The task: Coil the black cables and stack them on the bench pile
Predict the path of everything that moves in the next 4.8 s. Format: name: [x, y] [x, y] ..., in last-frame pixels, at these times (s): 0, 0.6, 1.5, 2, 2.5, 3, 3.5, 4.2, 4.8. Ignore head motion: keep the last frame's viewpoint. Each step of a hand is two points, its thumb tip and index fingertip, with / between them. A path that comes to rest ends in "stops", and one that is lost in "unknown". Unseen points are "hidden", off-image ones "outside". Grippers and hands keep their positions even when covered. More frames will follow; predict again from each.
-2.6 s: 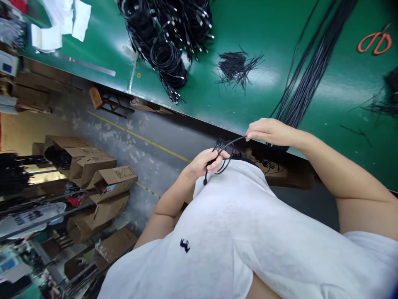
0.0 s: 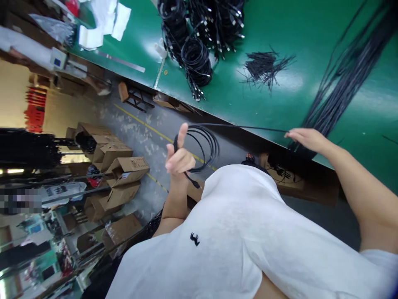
black cable: [198, 148] [228, 163] [231, 162] [218, 168] [208, 174] [206, 160] [218, 137] [211, 112] [237, 102]
black twist tie: hidden hidden hidden hidden hidden hidden hidden [276, 93] [230, 104]
left hand: [175, 137]/[190, 129] [222, 161]/[234, 164] [235, 174]/[234, 180] [216, 166]/[217, 171] [195, 167]/[202, 176] [195, 153]/[197, 164] [209, 124]/[213, 139] [207, 106]/[212, 120] [233, 95]/[234, 113]
right hand: [283, 136]/[283, 142] [255, 131]/[254, 137] [237, 160]/[234, 150] [222, 157]/[222, 156] [212, 167]/[213, 162] [210, 158]/[211, 147] [215, 130]/[212, 132] [274, 91]/[278, 95] [231, 110]/[228, 115]

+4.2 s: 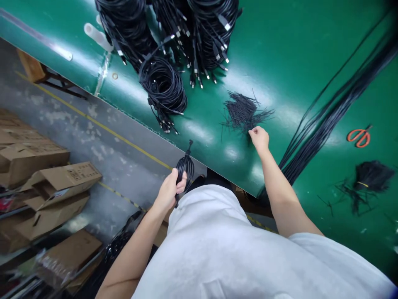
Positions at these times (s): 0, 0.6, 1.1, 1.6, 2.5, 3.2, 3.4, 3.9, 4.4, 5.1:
black cable: [185, 170] [215, 166] [192, 170] [186, 189] [187, 161] [197, 155] [199, 153] [195, 141] [176, 60] [162, 71]
black twist tie: [251, 130] [207, 159] [189, 174] [183, 181] hidden hidden hidden hidden hidden hidden
left hand: [179, 165]/[185, 177] [212, 174]/[212, 183] [187, 176]/[193, 168] [181, 182]/[194, 172] [189, 166]/[194, 154] [199, 158]/[199, 155] [201, 153]/[202, 152] [203, 146]/[206, 145] [153, 57]/[161, 55] [151, 74]/[144, 56]
right hand: [249, 128]/[253, 133] [208, 170]/[204, 170] [193, 176]/[194, 178] [185, 187]/[190, 180] [191, 162]/[197, 159] [195, 156]/[198, 154] [198, 150]/[201, 149] [200, 155]/[212, 162] [232, 153]/[235, 161] [216, 174]/[213, 176]

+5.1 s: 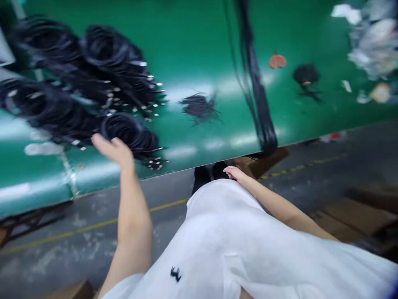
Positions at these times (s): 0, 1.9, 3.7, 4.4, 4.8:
black cable: hidden [250, 178] [214, 235] [226, 245] [254, 225]
left hand: [117, 139]/[100, 131] [217, 212]/[217, 213] [188, 248]/[196, 237] [200, 248]/[193, 234] [252, 227]/[257, 216]

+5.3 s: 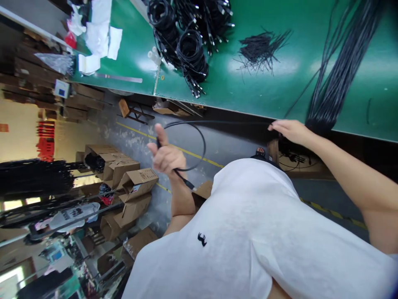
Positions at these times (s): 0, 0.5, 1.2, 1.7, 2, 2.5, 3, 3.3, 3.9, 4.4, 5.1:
black cable: [182, 146] [237, 152] [218, 150] [203, 144] [235, 153] [216, 150] [232, 131] [251, 139] [259, 135] [198, 128] [221, 144]
left hand: [161, 136]/[168, 127] [240, 152]/[245, 163] [207, 136]/[214, 139] [198, 134]/[203, 131] [236, 157]/[239, 164] [195, 135]/[206, 139] [246, 129]/[249, 134] [263, 132]/[266, 143] [248, 116]/[257, 123] [167, 119]/[174, 108] [198, 133]/[211, 134]
right hand: [267, 131]/[263, 137] [250, 146]/[251, 150] [265, 121]/[263, 127] [255, 170]/[260, 171] [255, 149]/[257, 153] [293, 126]/[296, 131] [257, 147]/[259, 150] [273, 128]/[273, 135] [380, 42]/[369, 58] [318, 100]/[307, 107] [296, 108]/[295, 114]

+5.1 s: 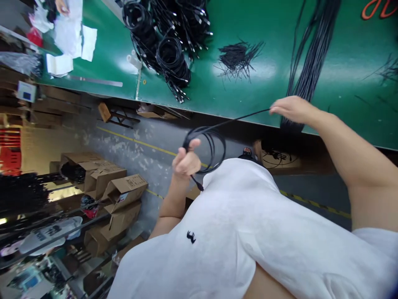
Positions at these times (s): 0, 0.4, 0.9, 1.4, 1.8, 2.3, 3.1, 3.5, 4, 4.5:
black cable: [206, 149] [204, 149] [213, 154] [200, 148] [229, 159] [222, 165] [198, 144] [197, 152] [200, 157] [206, 152]
left hand: [182, 140]/[194, 142] [213, 145]/[215, 136] [196, 143]/[204, 141] [211, 142]/[216, 140] [234, 167]/[237, 177] [214, 158]/[220, 168] [176, 135]/[185, 144] [179, 140]/[187, 149] [187, 149]/[194, 156] [203, 147]/[205, 146]
right hand: [271, 113]/[272, 118] [239, 162]/[235, 166] [256, 125]/[257, 132] unknown

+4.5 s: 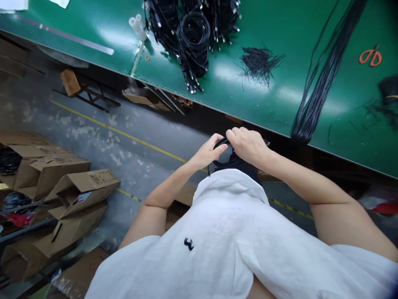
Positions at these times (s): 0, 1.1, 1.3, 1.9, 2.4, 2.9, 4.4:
black cable: [226, 151] [233, 114] [232, 106] [237, 98] [246, 99] [234, 102] [224, 102]
black twist tie: hidden hidden [263, 68] [275, 58] [239, 95] [233, 107] hidden
left hand: [230, 144]/[226, 145] [228, 109]/[229, 121] [228, 102]/[229, 114] [231, 93]/[235, 106] [245, 95]/[242, 108] [233, 101]/[233, 98] [234, 105]/[232, 102]
right hand: [235, 137]/[231, 139] [271, 59]/[266, 63] [263, 69]/[263, 70] [280, 58]/[276, 61] [240, 101]/[241, 103] [236, 106]/[233, 112] [239, 99]/[239, 105]

